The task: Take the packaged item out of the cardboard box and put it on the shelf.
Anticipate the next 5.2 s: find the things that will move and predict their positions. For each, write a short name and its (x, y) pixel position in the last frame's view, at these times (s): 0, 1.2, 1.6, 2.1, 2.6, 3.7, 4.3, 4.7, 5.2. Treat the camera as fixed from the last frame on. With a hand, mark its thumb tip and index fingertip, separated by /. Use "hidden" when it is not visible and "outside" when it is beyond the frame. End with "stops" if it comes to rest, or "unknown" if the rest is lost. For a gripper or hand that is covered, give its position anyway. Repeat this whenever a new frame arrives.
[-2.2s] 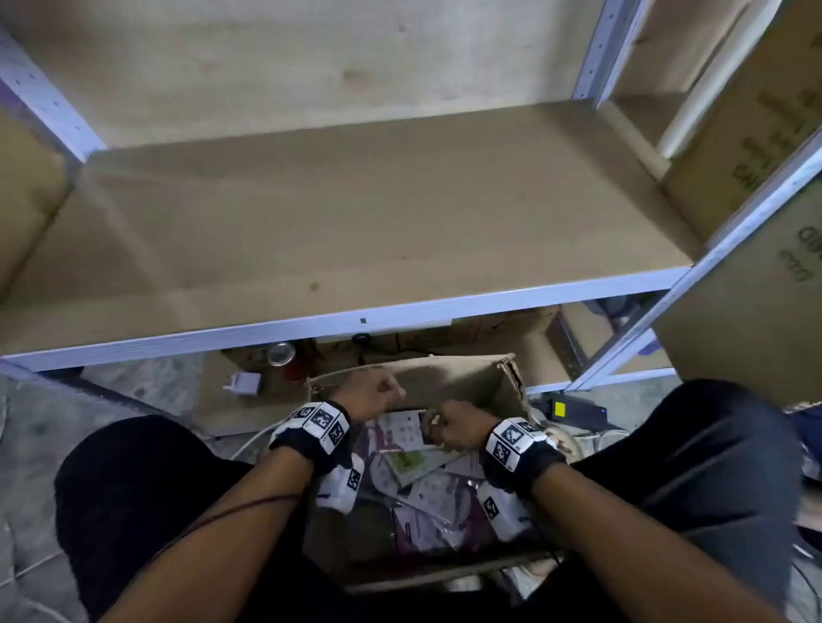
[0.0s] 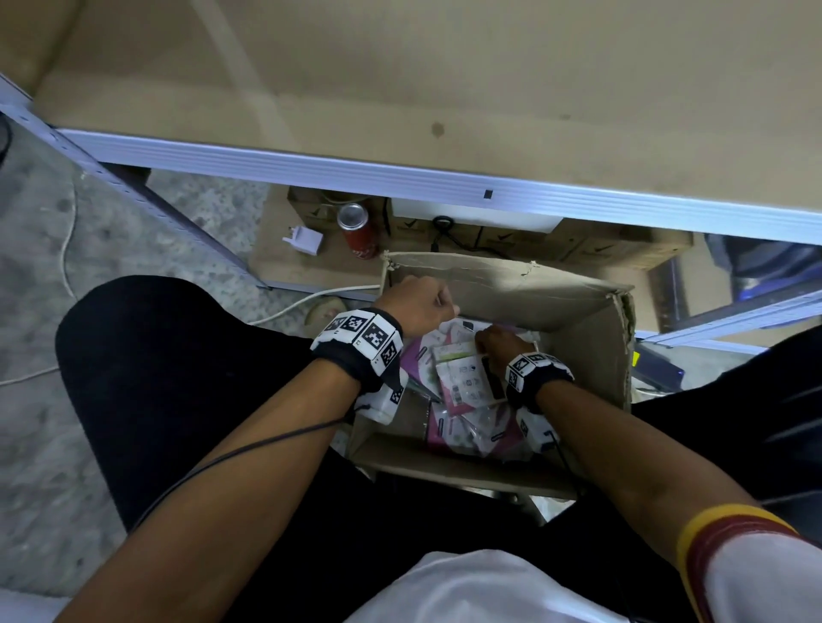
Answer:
pink and white packet bundle: hidden (487, 347) (513, 338) (517, 309) (523, 299) (534, 308) (529, 306) (521, 318) (535, 321)
pink and white packet bundle: hidden hidden (499, 366) (499, 366) (502, 368) (461, 400) (461, 405) (471, 412) (504, 401)
left hand: (459, 306)/(447, 312) (467, 326)/(459, 338) (446, 331)/(436, 334) (471, 361)/(467, 354) (480, 349)/(491, 333) (452, 362)/(457, 359) (450, 359)/(452, 363) (461, 370)/(460, 377) (490, 352)/(497, 359)
right hand: (493, 355)/(484, 346) (514, 360)/(510, 357) (537, 319)/(532, 316) (539, 292)/(527, 279) (549, 291)/(539, 280) (557, 289)/(549, 287) (552, 289)/(542, 285) (540, 296)/(530, 285) (556, 289)/(548, 282)

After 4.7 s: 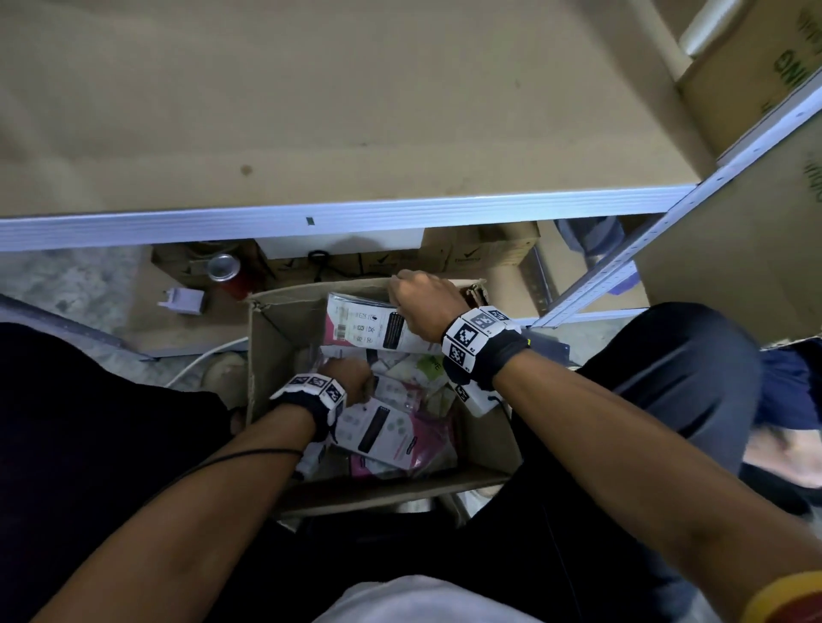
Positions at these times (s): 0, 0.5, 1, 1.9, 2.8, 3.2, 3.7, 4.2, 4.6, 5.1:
pink and white packet bundle: (383, 328) (382, 319) (433, 224) (345, 73) (164, 25) (117, 4) (94, 6) (102, 30) stops
pink and white packet bundle: (379, 432) (392, 407) (365, 311) (175, 68) (39, 33) (45, 38) (14, 28) outside stops
left hand: (361, 393)/(362, 400) (370, 367)/(378, 373) (327, 252)/(334, 252) (118, 71)/(135, 78) outside outside outside (25, 23)/(23, 11) (224, 146)/(228, 144) (368, 350)/(368, 354)
right hand: (406, 305)/(396, 297) (408, 295)/(401, 290) (472, 190)/(470, 188) (389, 60)/(391, 58) (209, 17)/(210, 17) (177, 6)/outside (148, 6)/(153, 2) (229, 21)/(239, 26) (337, 130)/(343, 136) (412, 327)/(408, 335)

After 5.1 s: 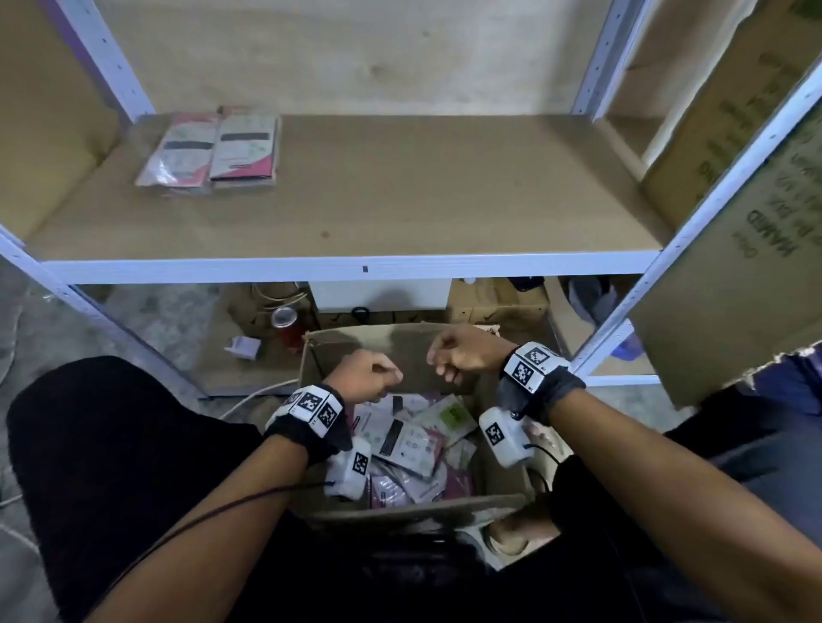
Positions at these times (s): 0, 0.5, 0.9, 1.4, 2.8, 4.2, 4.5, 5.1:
pink and white flat packet: hidden hidden hidden hidden (412, 440) (410, 353) stops
left hand: (400, 376)/(399, 381) (375, 407)/(369, 418) (364, 413)/(353, 418) (372, 414)/(370, 425) (377, 425)/(370, 435) (419, 421)/(430, 417) (404, 420)/(410, 417) (388, 411)/(389, 395)
right hand: (437, 357)/(434, 364) (418, 402)/(425, 412) (408, 421)/(414, 404) (427, 457)/(421, 436) (431, 409)/(423, 403) (443, 354)/(438, 345) stops

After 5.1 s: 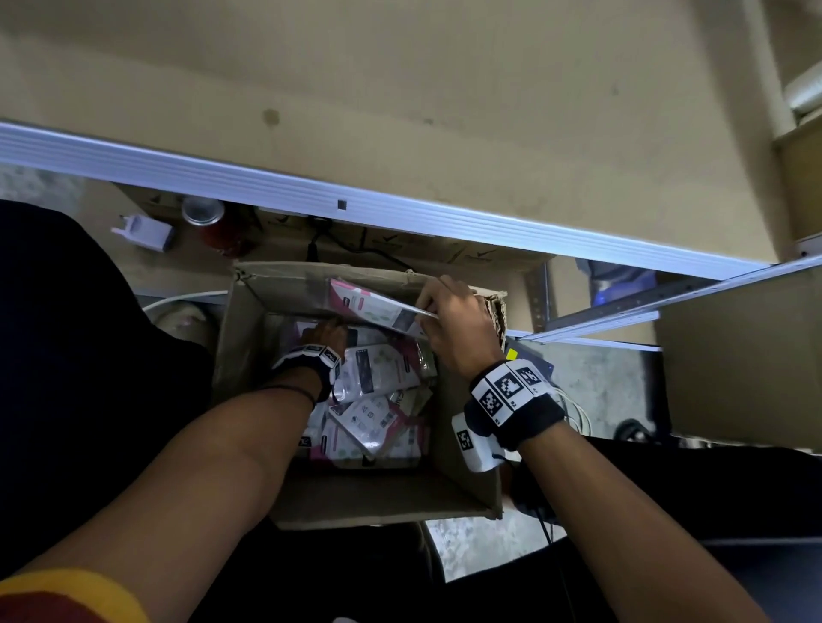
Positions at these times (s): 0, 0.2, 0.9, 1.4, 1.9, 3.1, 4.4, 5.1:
pink and white flat packet: (383, 308) (381, 308) (382, 316) (377, 316) (421, 293) outside outside outside
pink and white plastic-wrapped packets: (375, 369) (374, 371) (370, 376) (374, 392) (371, 392) outside outside outside
left hand: (340, 349)/(344, 326) (339, 358)/(339, 332) (339, 365)/(338, 350) (345, 375)/(351, 359) (335, 335)/(345, 322) outside outside outside
right hand: (424, 319)/(423, 309) (424, 318)/(422, 308) (423, 323)/(421, 308) (416, 310)/(418, 300) (441, 277)/(444, 249) outside outside outside

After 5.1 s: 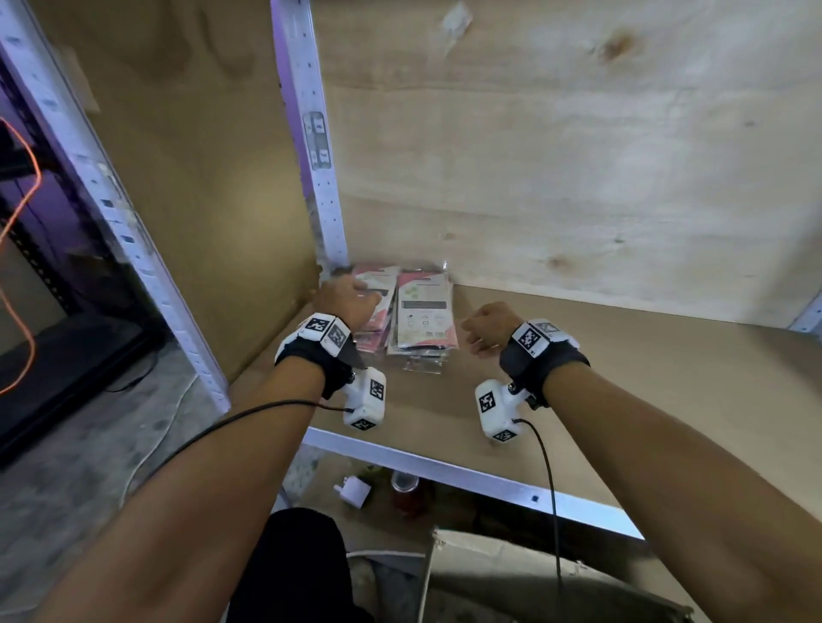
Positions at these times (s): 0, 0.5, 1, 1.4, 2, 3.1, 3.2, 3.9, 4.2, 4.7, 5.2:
pink and white plastic-wrapped packets: (374, 295) (369, 316) stops
left hand: (376, 292)/(368, 290) (502, 414)/(494, 410) outside outside outside outside outside outside outside outside outside
right hand: (464, 327)/(465, 330) (582, 450)/(587, 454) outside outside outside outside outside outside outside outside outside

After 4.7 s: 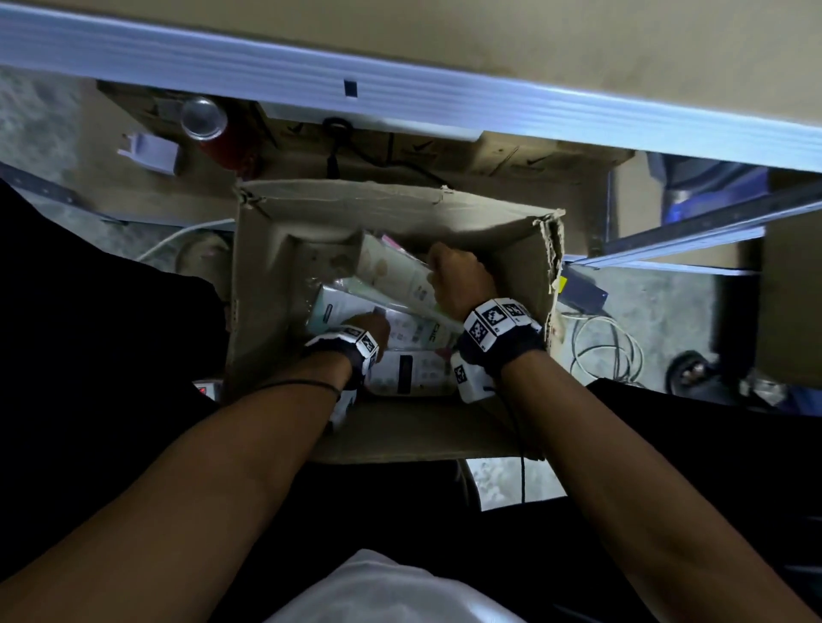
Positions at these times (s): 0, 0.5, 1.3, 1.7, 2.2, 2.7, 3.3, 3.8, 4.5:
packet bundle with green EHE label: (405, 279) (401, 280) (398, 294) (415, 281) (496, 250) outside outside outside outside
pink and teal packet bundle: (385, 324) (391, 352) (389, 362) (386, 363) (395, 339) (347, 157) hidden hidden outside
left hand: (374, 351)/(378, 330) (347, 320)/(349, 314) (365, 331)/(372, 326) (362, 317)/(377, 316) (368, 233)/(381, 245) outside unknown
right hand: (432, 274)/(432, 267) (430, 277)/(430, 270) (429, 286)/(423, 271) (457, 264)/(440, 245) (509, 193)/(492, 182) outside outside outside outside

